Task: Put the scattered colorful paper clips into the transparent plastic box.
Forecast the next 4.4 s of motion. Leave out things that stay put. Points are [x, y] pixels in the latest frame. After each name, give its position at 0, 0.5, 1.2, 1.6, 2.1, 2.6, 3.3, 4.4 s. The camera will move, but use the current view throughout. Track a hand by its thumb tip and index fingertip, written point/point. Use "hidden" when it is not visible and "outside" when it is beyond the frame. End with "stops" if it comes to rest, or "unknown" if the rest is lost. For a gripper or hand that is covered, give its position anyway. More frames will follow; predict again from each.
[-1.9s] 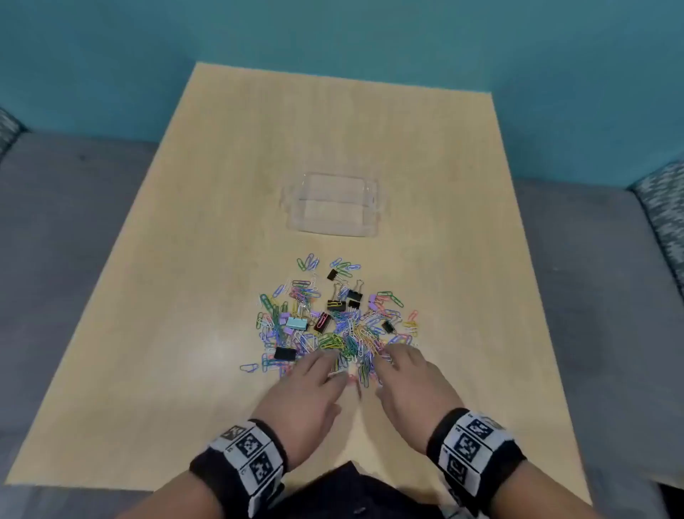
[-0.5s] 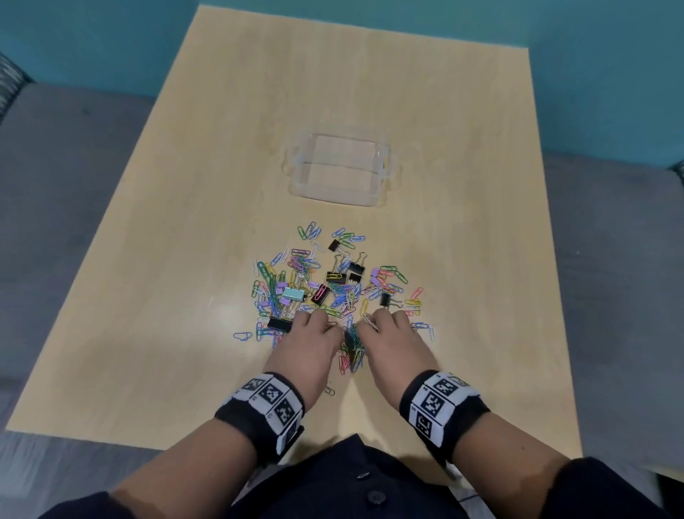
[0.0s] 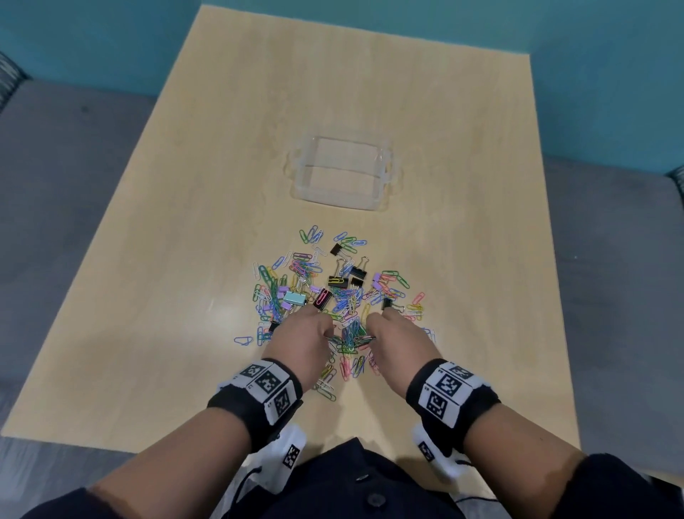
bunch of colorful paper clips: [349, 338] [355, 338] [350, 181] [340, 183] stops
bunch of colorful paper clips: hidden hidden hidden hidden [358, 337] [359, 363] [355, 348] [354, 265]
left hand: [318, 338]/[330, 336] [325, 344]/[333, 346] [323, 166]/[322, 159] [312, 153]/[316, 137] [334, 407]/[343, 346] [321, 413]/[317, 358] [336, 374]/[343, 349] [323, 262]/[322, 254]
right hand: [384, 343]/[379, 340] [381, 339]/[381, 338] [371, 178]/[377, 167] [372, 156]/[376, 144] [377, 411]/[367, 348] [389, 386]/[396, 337] [374, 380]/[365, 352] [380, 276]/[383, 267]

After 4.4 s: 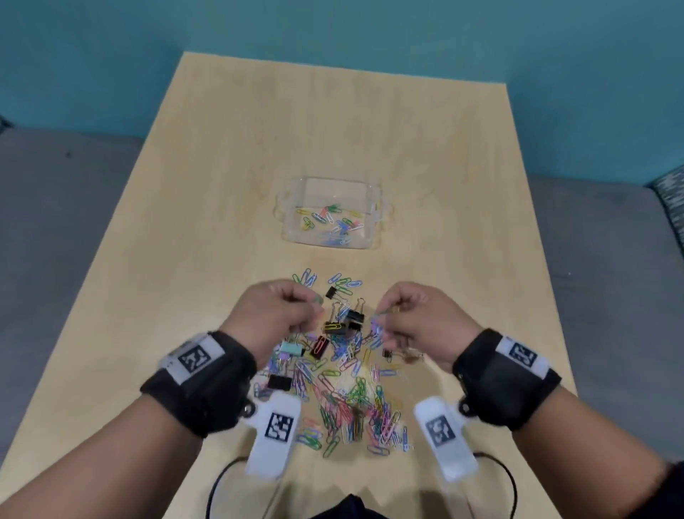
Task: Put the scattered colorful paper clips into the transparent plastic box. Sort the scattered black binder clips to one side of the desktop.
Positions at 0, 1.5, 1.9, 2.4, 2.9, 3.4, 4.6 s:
bunch of colorful paper clips: [351, 314] [330, 224] [330, 224] [330, 224] [330, 224] hidden hidden
bunch of colorful paper clips: hidden [363, 422] [356, 411] [357, 403] [357, 394] [344, 230] [329, 222]
left hand: [319, 314]/[317, 307] [327, 471]/[329, 410] [335, 433]/[341, 389] [314, 408]/[332, 405] [326, 392]/[336, 391] [307, 234]/[308, 226] [294, 319]/[287, 307]
right hand: [379, 325]/[381, 317] [395, 456]/[384, 401] [370, 435]/[364, 394] [393, 414]/[372, 398] [389, 404]/[379, 403] [373, 244]/[377, 232] [345, 311]/[346, 286]

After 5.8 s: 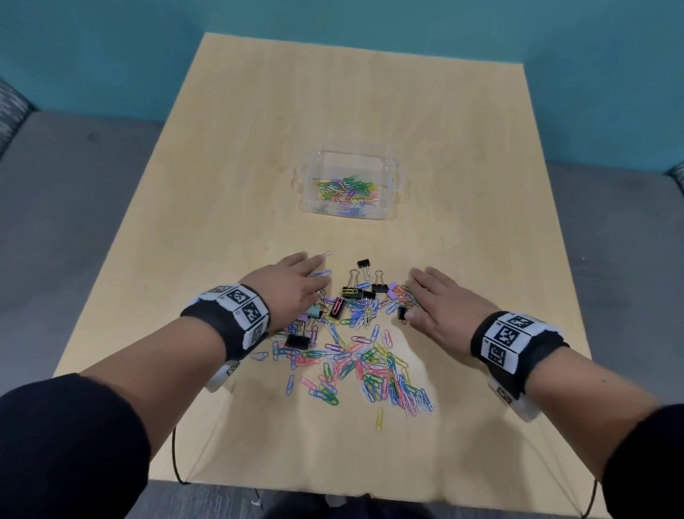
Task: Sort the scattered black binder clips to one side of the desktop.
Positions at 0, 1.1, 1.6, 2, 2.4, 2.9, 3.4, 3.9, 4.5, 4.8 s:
large black binder clip: [297, 341] [297, 341] [297, 341] [297, 341] [293, 335] [295, 338] [233, 337] [228, 336] [222, 334] [222, 334]
bunch of colorful paper clips: [369, 371] [369, 371] [332, 378] [325, 387] stops
left hand: [314, 291]/[328, 273] [262, 368]/[254, 340] [278, 395]/[265, 355] [302, 412]/[295, 374] [305, 380]/[304, 365] [303, 342]/[292, 339] [242, 345]/[232, 332] [278, 331]/[274, 338] [327, 339]/[326, 334] [322, 338]/[324, 340]
right hand: [408, 310]/[409, 275] [378, 408]/[387, 355] [385, 401]/[396, 354] [380, 413]/[387, 363] [377, 414]/[381, 366] [385, 417]/[385, 372] [386, 415]/[386, 371] [387, 413]/[384, 369] [389, 414]/[386, 372] [391, 416]/[389, 374]

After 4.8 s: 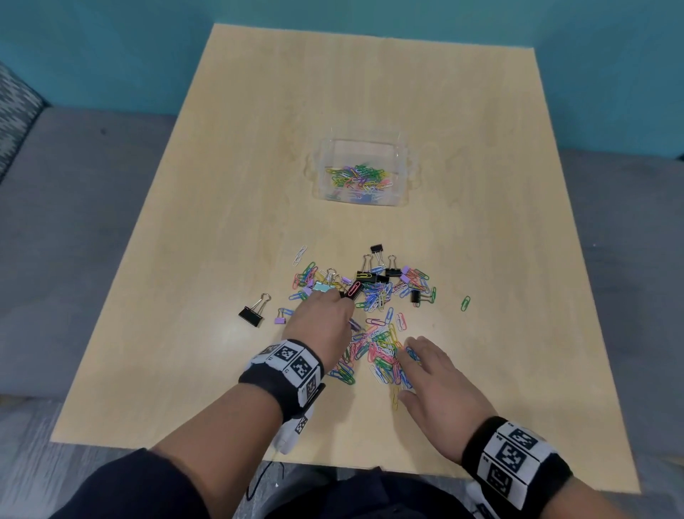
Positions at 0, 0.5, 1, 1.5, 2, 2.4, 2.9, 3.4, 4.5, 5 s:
small purple binder clip: [280, 319] [280, 319] [263, 315] stops
bunch of colorful paper clips: [372, 350] [372, 350] [372, 350] [372, 350] [359, 351] [355, 359] [361, 361] [363, 339] [367, 226] [361, 177]
left hand: [338, 321]/[340, 323] [272, 303]/[279, 302] [244, 346]/[263, 332] [307, 352]/[308, 331] [329, 358]/[323, 338] [271, 401]/[271, 387] [338, 398]/[330, 334] [330, 359]/[343, 350] [340, 225]/[342, 217] [330, 160]/[332, 150]
right hand: [406, 394]/[403, 355] [407, 393]/[403, 355] [407, 395]/[403, 356] [408, 394]/[403, 356] [397, 384]/[394, 340] [425, 404]/[423, 398] [390, 409]/[397, 342] [396, 355]/[378, 339] [394, 227]/[396, 218] [396, 151]/[396, 142]

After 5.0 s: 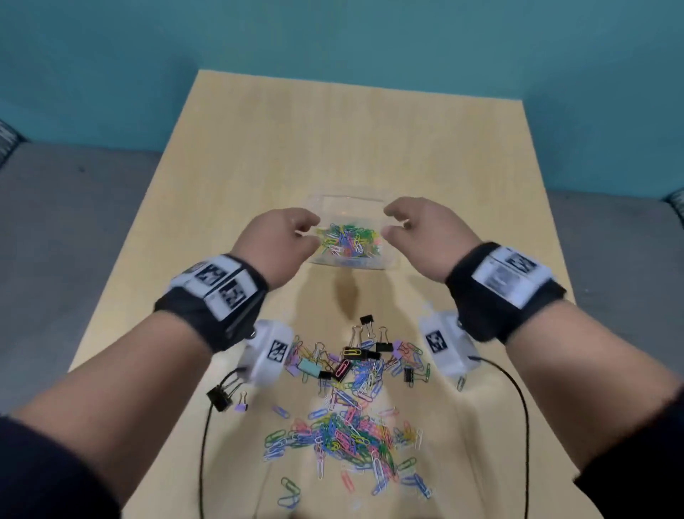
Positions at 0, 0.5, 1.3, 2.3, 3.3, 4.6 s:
small black binder clip: [408, 375] [408, 375] [408, 375] [408, 375] [408, 375] [420, 351]
bunch of colorful paper clips: [347, 439] [347, 439] [351, 425] [353, 422] [349, 242] [349, 242]
left hand: [316, 238]/[318, 224] [326, 513]/[334, 514] [339, 458]/[342, 420] [327, 426]/[327, 421] [326, 224]/[322, 207] [308, 478]/[313, 433]
right hand: [386, 229]/[386, 216] outside [363, 448]/[358, 411] [402, 443]/[390, 431] [384, 221]/[384, 209] [421, 360]/[424, 356]

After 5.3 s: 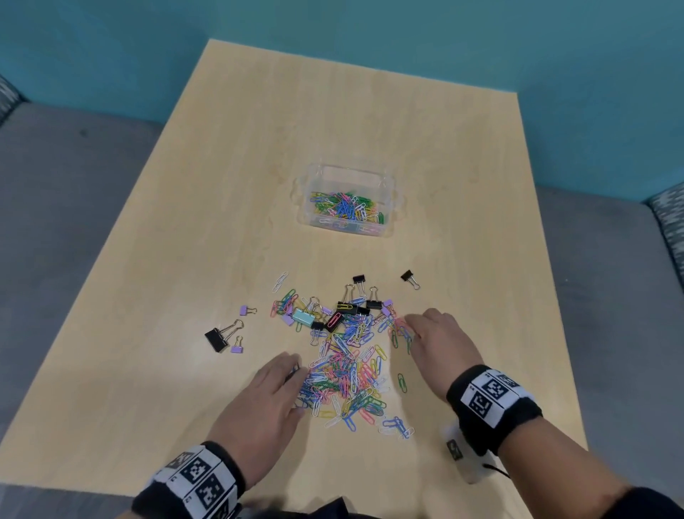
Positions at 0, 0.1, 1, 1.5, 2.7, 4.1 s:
small purple binder clip: [386, 308] [386, 308] [406, 339] [403, 348] hidden [414, 291]
small purple binder clip: hidden hidden hidden hidden [382, 313] [399, 280]
right hand: [420, 339]/[405, 324] [421, 339]/[400, 315] [413, 340]/[405, 337] [413, 348]/[406, 346] [386, 313]/[384, 310] [383, 390]/[351, 347]

